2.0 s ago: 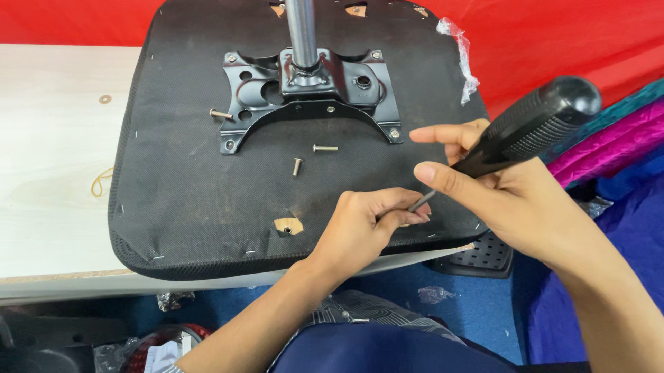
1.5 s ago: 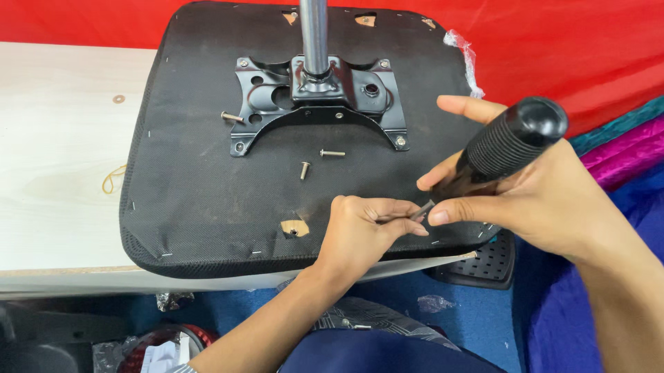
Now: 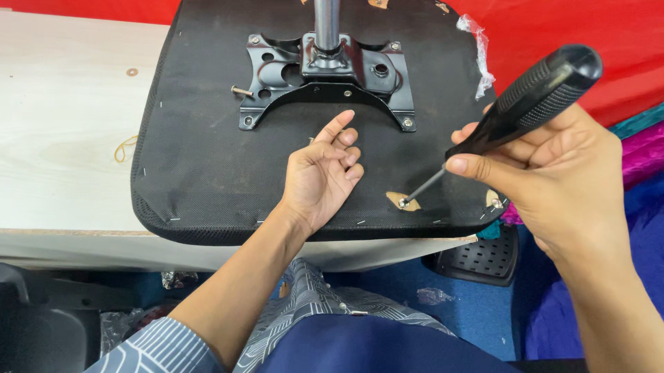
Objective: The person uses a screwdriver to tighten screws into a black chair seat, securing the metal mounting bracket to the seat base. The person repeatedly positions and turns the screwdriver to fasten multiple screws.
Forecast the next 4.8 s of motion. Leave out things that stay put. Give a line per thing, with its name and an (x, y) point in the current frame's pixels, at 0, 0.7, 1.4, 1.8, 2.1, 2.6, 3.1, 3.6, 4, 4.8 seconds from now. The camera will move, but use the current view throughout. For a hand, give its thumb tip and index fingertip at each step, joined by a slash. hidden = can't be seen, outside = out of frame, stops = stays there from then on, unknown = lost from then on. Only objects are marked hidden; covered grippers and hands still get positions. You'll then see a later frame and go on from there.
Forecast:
black-handled screwdriver: (506, 121) (506, 113) (491, 143) (502, 158) (476, 119) (525, 152) (444, 153) (462, 102) (465, 95) (506, 110)
silver screw: (403, 202) (405, 203) hidden hidden hidden hidden hidden (418, 196) (417, 197) (411, 198)
left hand: (339, 151)/(351, 112) (407, 193)/(427, 156) (411, 203)/(420, 192) (418, 207)/(431, 193) (414, 200)/(428, 199) (420, 209)/(432, 193) (406, 195)/(412, 187) (411, 212)/(411, 202) (413, 210)/(403, 201) (412, 196)/(425, 189)
right hand: (460, 163)/(489, 107) (466, 162)/(484, 112) (432, 156)/(449, 150) (461, 210)/(484, 192) (426, 149)/(434, 113) (461, 137)/(484, 144) (393, 181)/(411, 169) (429, 133)/(460, 74) (452, 141)/(461, 86) (473, 153)/(479, 111)

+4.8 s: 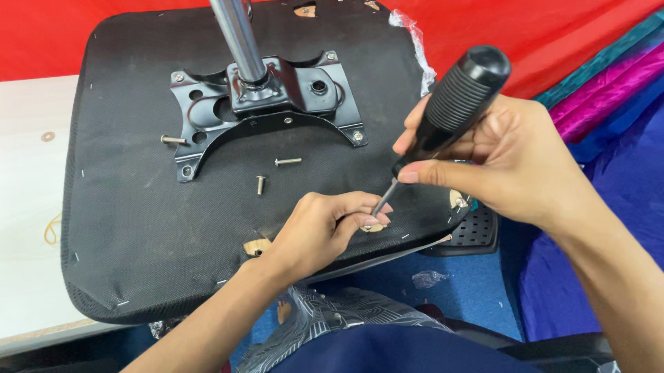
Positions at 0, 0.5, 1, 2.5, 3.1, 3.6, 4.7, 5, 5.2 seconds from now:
black-handled screwdriver: (441, 123) (403, 165) (420, 130) (446, 152) (449, 117) (443, 147) (416, 141) (392, 130) (393, 116)
left hand: (371, 217)/(384, 206) (374, 224)/(377, 216) (378, 227)/(398, 207) (383, 224)/(388, 211) (375, 222)/(394, 203) (357, 238)/(387, 222) (372, 233)/(380, 223) (380, 237)/(381, 223) (381, 235)/(377, 216)
right hand: (417, 173)/(415, 128) (338, 198)/(375, 194) (384, 178)/(358, 124) (392, 149)/(408, 140) (391, 148)/(414, 133) (379, 142)/(405, 147) (480, 121)/(386, 160) (446, 70)/(372, 125) (456, 43)/(384, 88)

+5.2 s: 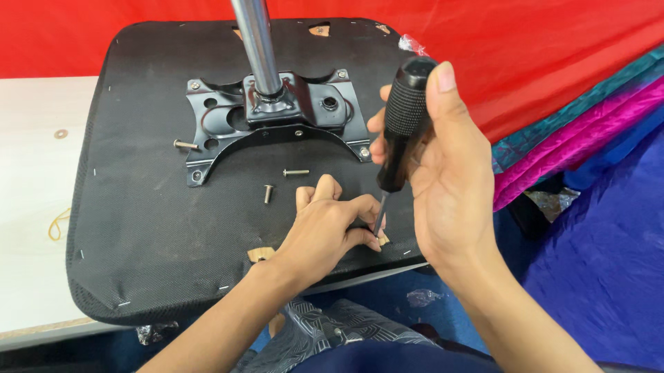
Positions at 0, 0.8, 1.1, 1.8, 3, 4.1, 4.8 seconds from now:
black-handled screwdriver: (400, 133) (401, 158) (376, 186) (458, 161) (450, 139) (394, 181) (440, 153)
left hand: (380, 245)/(377, 227) (384, 236)/(375, 226) (375, 240)/(388, 227) (370, 241)/(385, 234) (377, 240)/(383, 232) (378, 240)/(379, 233) (381, 222)/(406, 211)
right hand: (462, 71)/(392, 106) (493, 126)/(385, 150) (455, 158)/(371, 197) (505, 107)/(448, 146) (452, 113)/(433, 119) (345, 206)/(361, 214) (441, 206)/(445, 187)

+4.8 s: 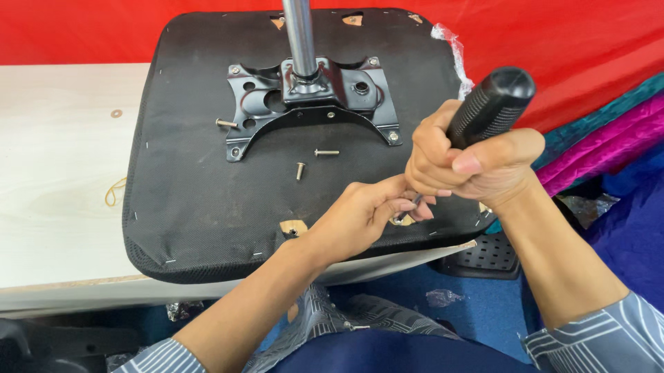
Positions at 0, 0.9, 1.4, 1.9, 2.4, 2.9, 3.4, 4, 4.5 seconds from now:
black-handled screwdriver: (472, 126) (473, 122) (471, 129) (511, 126) (493, 142) (475, 124) (475, 127) (451, 146) (452, 146)
left hand: (408, 201)/(433, 191) (413, 211)/(415, 204) (418, 203)/(429, 202) (412, 205)/(434, 187) (419, 210)/(427, 210) (413, 207)/(417, 201) (413, 210)/(415, 209) (397, 214)/(404, 213) (417, 210)/(428, 219)
right hand: (472, 175)/(475, 162) (531, 28)/(456, 114) (525, 70)/(459, 124) (537, 89)/(503, 120) (565, 42)/(487, 142) (440, 132)/(454, 122) (473, 155)/(467, 162) (430, 155)/(418, 111) (495, 98)/(422, 134)

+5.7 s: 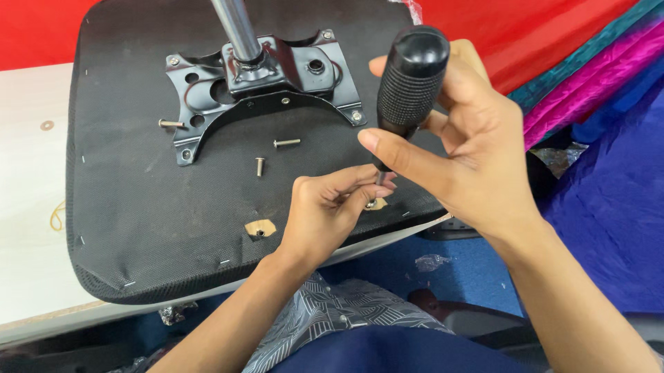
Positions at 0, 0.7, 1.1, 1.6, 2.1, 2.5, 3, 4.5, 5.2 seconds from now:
black-handled screwdriver: (403, 112) (439, 107) (420, 118) (441, 105) (412, 98) (401, 98) (425, 90) (428, 87) (419, 114)
left hand: (374, 186)/(383, 167) (375, 192)/(391, 179) (375, 191)/(381, 174) (380, 187)/(398, 178) (382, 189)/(381, 183) (381, 187)/(391, 186) (392, 193)/(401, 175) (389, 199)/(381, 185) (386, 209)/(375, 190)
right hand: (374, 145)/(385, 76) (394, 171)/(397, 106) (381, 191)/(394, 144) (400, 165)/(414, 100) (387, 153)/(398, 96) (391, 162)/(379, 107) (403, 155)/(400, 87) (399, 149)/(392, 85) (389, 166)/(395, 91)

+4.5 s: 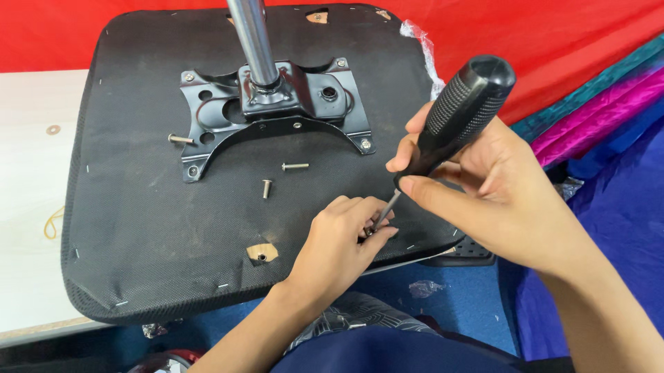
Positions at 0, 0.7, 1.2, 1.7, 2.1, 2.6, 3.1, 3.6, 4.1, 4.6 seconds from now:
black-handled screwdriver: (442, 135) (431, 160) (459, 147) (458, 155) (454, 150) (484, 179) (490, 198) (481, 216) (444, 136) (460, 151)
silver screw: (368, 231) (372, 237) (375, 238) (372, 238) (371, 242) (372, 236) (371, 239) (377, 237) (379, 242) (373, 244)
left hand: (392, 233)/(385, 218) (389, 243)/(379, 222) (380, 244)/(383, 235) (394, 247)/(367, 227) (390, 250)/(378, 232) (391, 251)/(383, 232) (391, 244)/(379, 231) (386, 244)/(382, 232) (387, 246)/(388, 234) (385, 252)/(379, 236)
right hand: (409, 192)/(406, 129) (399, 208)/(409, 136) (412, 192)/(424, 155) (419, 198)/(431, 135) (423, 200)/(433, 127) (413, 208)/(428, 177) (413, 235)/(435, 180) (406, 251)/(418, 201) (425, 189)/(425, 131) (435, 192)/(453, 126)

